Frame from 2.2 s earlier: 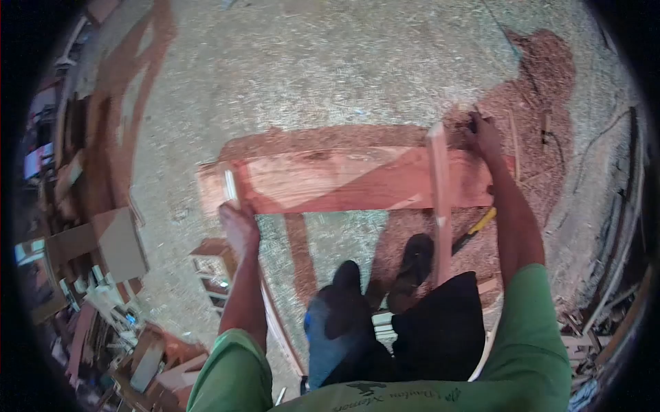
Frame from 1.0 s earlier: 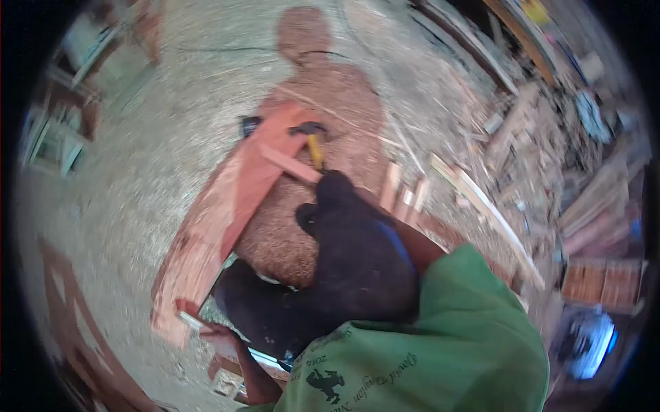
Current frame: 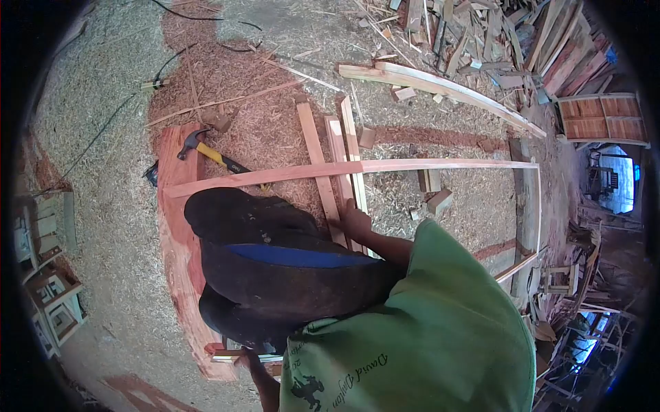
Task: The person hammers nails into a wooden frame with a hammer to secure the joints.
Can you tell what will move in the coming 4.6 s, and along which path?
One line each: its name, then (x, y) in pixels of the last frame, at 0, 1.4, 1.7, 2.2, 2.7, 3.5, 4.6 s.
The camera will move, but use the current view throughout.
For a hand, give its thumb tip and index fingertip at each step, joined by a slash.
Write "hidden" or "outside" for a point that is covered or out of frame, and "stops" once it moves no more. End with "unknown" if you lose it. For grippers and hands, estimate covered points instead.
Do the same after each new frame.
yellow and black claw hammer: (212, 154) (212, 154) (212, 154) (212, 154) (212, 154) (212, 154) (199, 147)
short mitred wooden piece: (355, 175) (408, 232) (353, 196) (178, 335) (183, 332) (143, 299) (169, 352)
long wooden frame: (270, 358) (290, 356) (308, 353) (231, 349) (233, 359) (319, 360) (238, 362)
left hand: (232, 347)/(229, 358) (240, 346)/(235, 362) (240, 350)/(240, 358) (236, 352)/(240, 361) (239, 360)/(242, 368) (208, 359)/(215, 368) (213, 362)/(217, 364)
right hand: (330, 222)/(351, 205) (439, 262)/(438, 261) (414, 202)/(414, 195) (172, 250)/(166, 256) (173, 269)/(172, 265) (179, 256)/(166, 261) (195, 159)/(201, 130)

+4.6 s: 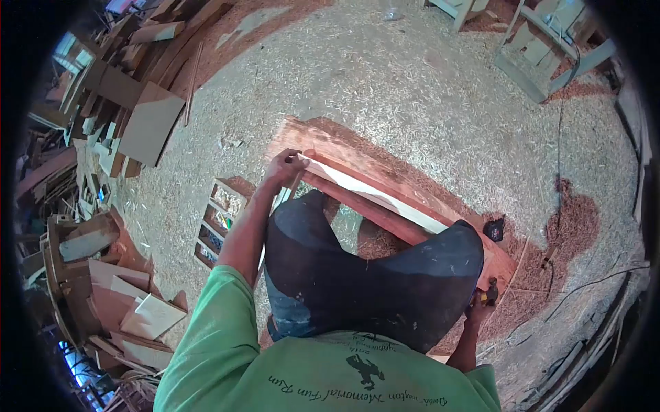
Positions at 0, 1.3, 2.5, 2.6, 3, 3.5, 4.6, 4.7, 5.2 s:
yellow and black claw hammer: (485, 297) (338, 145) (329, 177) (322, 175) (323, 178) (323, 176) (342, 151) (348, 140) (261, 74)
short mitred wooden piece: (384, 201) (366, 189) stops
long wooden frame: (289, 187) (236, 289) (236, 289) (236, 289) (236, 289) (241, 279) (250, 264) (246, 263) (245, 262)
small metal nail: hidden hidden hidden hidden (215, 246) (237, 261) hidden hidden hidden
left hand: (307, 163)/(298, 155) (249, 166)/(251, 167) (203, 243)/(206, 243) (199, 243)/(203, 243) (211, 246)/(214, 244) (242, 267)/(237, 257) (250, 270)/(249, 260) (247, 269)/(246, 258) (246, 271)/(241, 260)
right hand: (481, 289)/(492, 298) (353, 152)/(349, 125) (327, 170)/(321, 152) (321, 167)/(317, 152) (321, 171)/(318, 152) (325, 169)/(321, 153) (327, 151)/(333, 148) (331, 140)/(337, 139) (273, 78)/(267, 80)

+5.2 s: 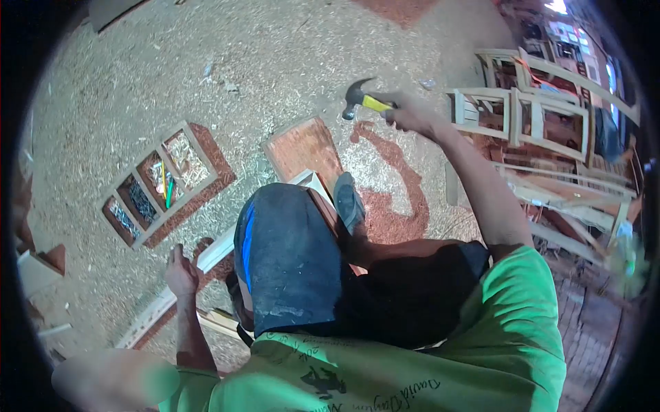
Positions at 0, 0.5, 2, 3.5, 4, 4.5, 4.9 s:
yellow and black claw hammer: (384, 106) (357, 180) (325, 121) (328, 139) (355, 172) stops
long wooden frame: (204, 262) (174, 300) (190, 272) (190, 272) (197, 277) (202, 267) (203, 263)
left hand: (184, 261)/(179, 245) (179, 263)/(173, 250) (292, 173)/(294, 174) (299, 172)/(296, 176) (319, 184)/(286, 202) stops
right hand: (385, 119)/(367, 100) (358, 188)/(349, 170) (328, 125)/(309, 111) (331, 143)/(315, 130) (357, 176)/(349, 160) (352, 184)/(345, 167) (352, 181)/(344, 163)

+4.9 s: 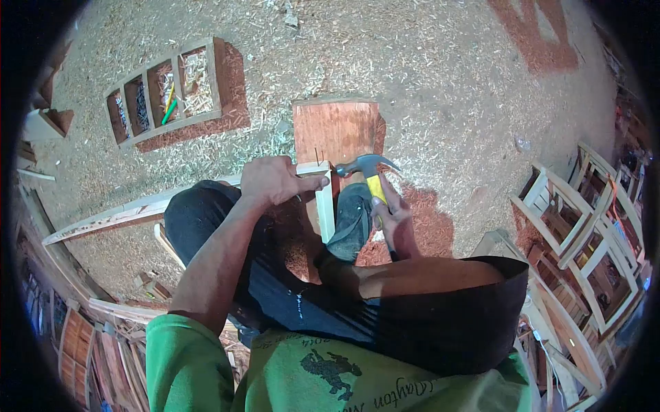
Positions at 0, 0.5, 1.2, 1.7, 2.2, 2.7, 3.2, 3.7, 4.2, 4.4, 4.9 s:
yellow and black claw hammer: (377, 192) (378, 188) (381, 122) (381, 26) (409, 159) (379, 153) (377, 12) (406, 164) (379, 173) (390, 48) (412, 156)
right hand: (373, 204)/(378, 177) (373, 203)/(373, 183) (379, 136)/(373, 102) (369, 49)/(368, 26) (397, 170)/(396, 151) (381, 166)/(378, 135) (370, 36)/(371, 18) (397, 183)/(397, 166) (385, 188)/(381, 163) (386, 70)/(386, 36) (400, 167)/(401, 144)

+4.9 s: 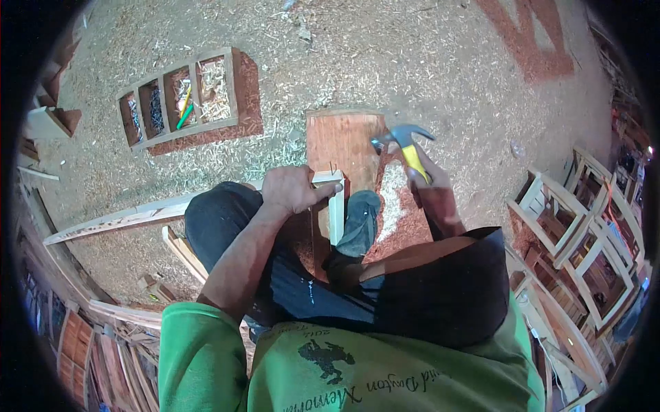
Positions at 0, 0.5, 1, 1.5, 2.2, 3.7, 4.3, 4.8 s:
yellow and black claw hammer: (416, 164) (382, 205) (393, 199) (385, 155) (366, 151) (400, 162) (389, 202) (386, 197)
right hand: (405, 174)/(405, 153) (378, 214)/(381, 188) (386, 207)/(393, 184) (390, 165)/(384, 137) (371, 144)/(364, 114) (394, 172)/(393, 145) (384, 213)/(388, 188) (385, 205)/(383, 186)

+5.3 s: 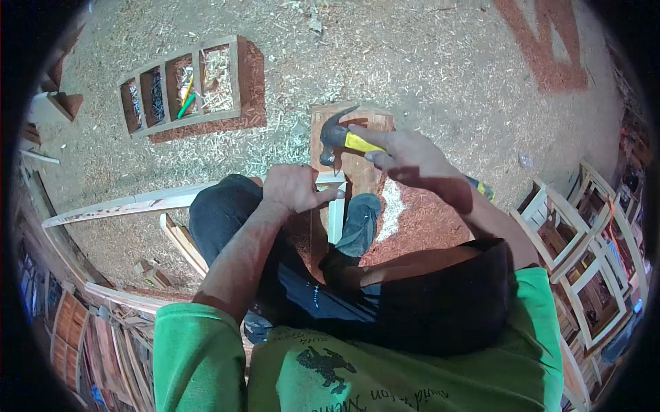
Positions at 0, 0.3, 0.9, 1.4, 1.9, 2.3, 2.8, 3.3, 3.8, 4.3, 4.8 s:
yellow and black claw hammer: (373, 147) (426, 49) (389, 205) (387, 210) (392, 241) (389, 257) (391, 272) (376, 224) (397, 208) (395, 201) (399, 194)
long wooden frame: (173, 197) (172, 198) (175, 200) (164, 214) (164, 258) (172, 215) (175, 215) (185, 206) (209, 198) (215, 199) (222, 194)
left hand: (342, 195)/(305, 186) (340, 195)/(305, 189) (344, 199)/(306, 188) (344, 203)/(310, 181) (314, 183)/(298, 138) (176, 177)/(171, 174) (173, 186)/(170, 192) (174, 184)/(170, 193) (212, 185)/(206, 183) (328, 199)/(289, 188) (339, 194)/(300, 189)
right hand: (372, 154)/(357, 124) (401, 62)/(408, 37) (385, 215)/(390, 188) (381, 218)/(390, 192) (382, 247)/(403, 223) (379, 266)/(396, 240) (379, 280)/(398, 256) (367, 239)/(384, 211) (390, 219)/(401, 192) (393, 213)/(402, 188) (398, 207)/(402, 183)

